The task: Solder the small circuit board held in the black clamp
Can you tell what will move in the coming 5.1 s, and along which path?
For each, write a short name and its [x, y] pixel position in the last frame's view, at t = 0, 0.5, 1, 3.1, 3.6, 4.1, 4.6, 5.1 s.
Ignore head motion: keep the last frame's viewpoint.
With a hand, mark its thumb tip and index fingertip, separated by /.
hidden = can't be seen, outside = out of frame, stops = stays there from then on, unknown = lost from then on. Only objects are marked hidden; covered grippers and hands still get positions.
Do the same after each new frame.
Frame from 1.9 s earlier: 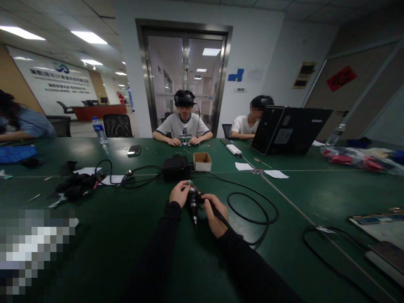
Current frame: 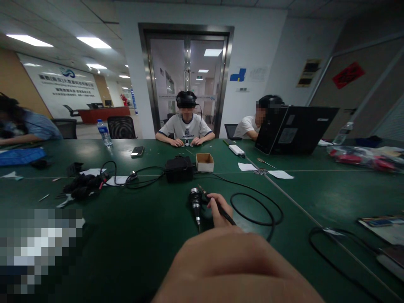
black clamp assembly with circuit board: [196, 203] [196, 203] [200, 203] hidden [33, 300] hidden hidden hidden
black clamp assembly with circuit board: hidden hidden hidden hidden hidden [135, 249] [191, 204] [194, 203]

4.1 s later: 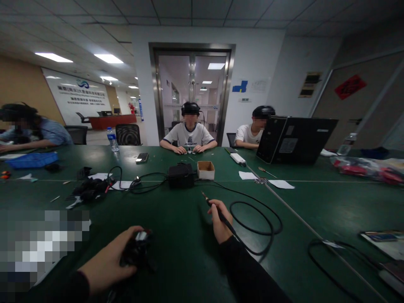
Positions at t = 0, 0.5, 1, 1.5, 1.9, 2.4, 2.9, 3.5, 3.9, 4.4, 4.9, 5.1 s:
soldering iron with black cord: [217, 210] [217, 209] [216, 208] [216, 208] [210, 213] [208, 213] [208, 213] [208, 212] [208, 212] stops
black clamp assembly with circuit board: [136, 252] [191, 211] stops
left hand: [139, 263]/[147, 227] [194, 218]/[190, 200] [192, 194]/[187, 193] [192, 194]/[193, 194] [190, 196]/[190, 192] stops
right hand: [213, 205]/[209, 203] [213, 204]/[209, 203] [212, 204]/[209, 202] [212, 205]/[209, 203] [208, 210]/[204, 208] [204, 210]/[199, 208] [203, 211]/[198, 209] [204, 210]/[199, 209] stops

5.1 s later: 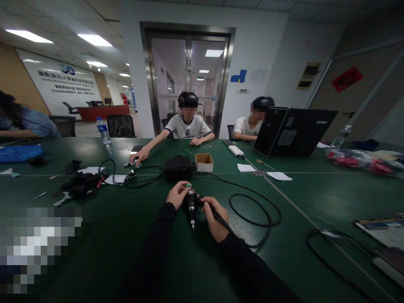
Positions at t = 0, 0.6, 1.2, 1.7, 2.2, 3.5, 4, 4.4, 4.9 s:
black clamp assembly with circuit board: [192, 203] [192, 203] [192, 204] [192, 203] [196, 204] hidden [41, 298] hidden hidden
left hand: [188, 189]/[189, 184] [188, 189]/[189, 185] [187, 189]/[189, 187] [187, 189]/[189, 187] [199, 209]/[193, 194] unknown
right hand: [206, 203]/[200, 202] [206, 203]/[201, 202] [208, 201]/[203, 201] [209, 200]/[205, 199] stops

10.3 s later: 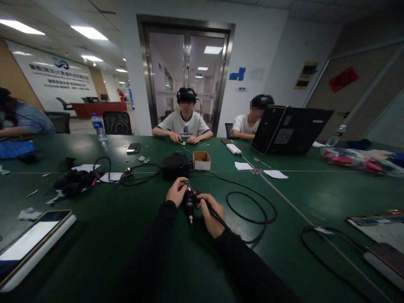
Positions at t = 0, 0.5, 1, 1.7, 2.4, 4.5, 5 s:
black clamp assembly with circuit board: [190, 199] [190, 199] [190, 199] [190, 199] [181, 206] hidden hidden
left hand: [186, 186]/[187, 181] [185, 186]/[186, 182] [186, 186]/[187, 182] [185, 185]/[186, 184] [187, 211]/[185, 194] unknown

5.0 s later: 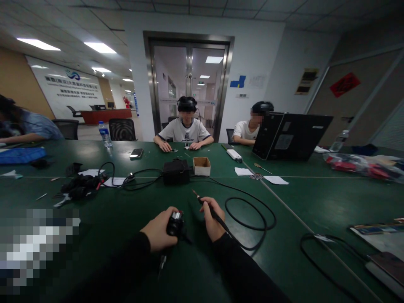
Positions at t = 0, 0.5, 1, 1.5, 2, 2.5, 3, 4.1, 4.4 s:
black clamp assembly with circuit board: [174, 228] [189, 202] stops
left hand: [174, 239]/[179, 215] [193, 208]/[189, 193] [186, 184]/[184, 187] [184, 188]/[186, 188] [185, 190]/[187, 188] stops

